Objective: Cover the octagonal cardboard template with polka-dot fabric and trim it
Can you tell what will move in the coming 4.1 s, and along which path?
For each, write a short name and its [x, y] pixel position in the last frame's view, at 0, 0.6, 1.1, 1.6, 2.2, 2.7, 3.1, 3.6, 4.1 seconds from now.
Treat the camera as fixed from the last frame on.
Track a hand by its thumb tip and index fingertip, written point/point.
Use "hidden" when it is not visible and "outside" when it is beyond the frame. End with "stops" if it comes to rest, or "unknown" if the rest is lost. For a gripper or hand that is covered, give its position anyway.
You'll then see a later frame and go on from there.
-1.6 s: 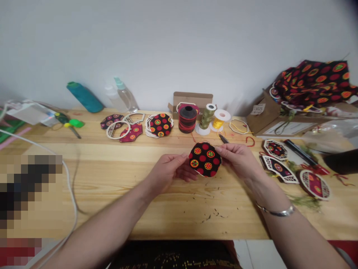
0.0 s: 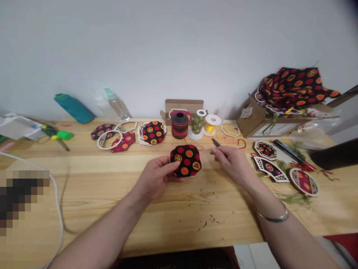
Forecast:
octagonal template covered with black polka-dot fabric: [185, 161] [174, 150] [172, 149] [173, 149] stops
black-handled scissors: [225, 150] [226, 155] [204, 157] stops
left hand: [182, 163]/[184, 159] [169, 154]/[171, 149] [169, 154]/[170, 149] [171, 155]/[172, 149] [174, 157]/[177, 151] [175, 157]/[177, 151] [175, 157]/[177, 151] stops
right hand: [213, 150]/[213, 158] [230, 159]/[232, 160] [201, 166]/[202, 160] [196, 168]/[200, 158] [196, 168]/[202, 161] [197, 167]/[203, 164] [198, 166]/[205, 164] [195, 168]/[202, 159] [196, 165]/[205, 160]

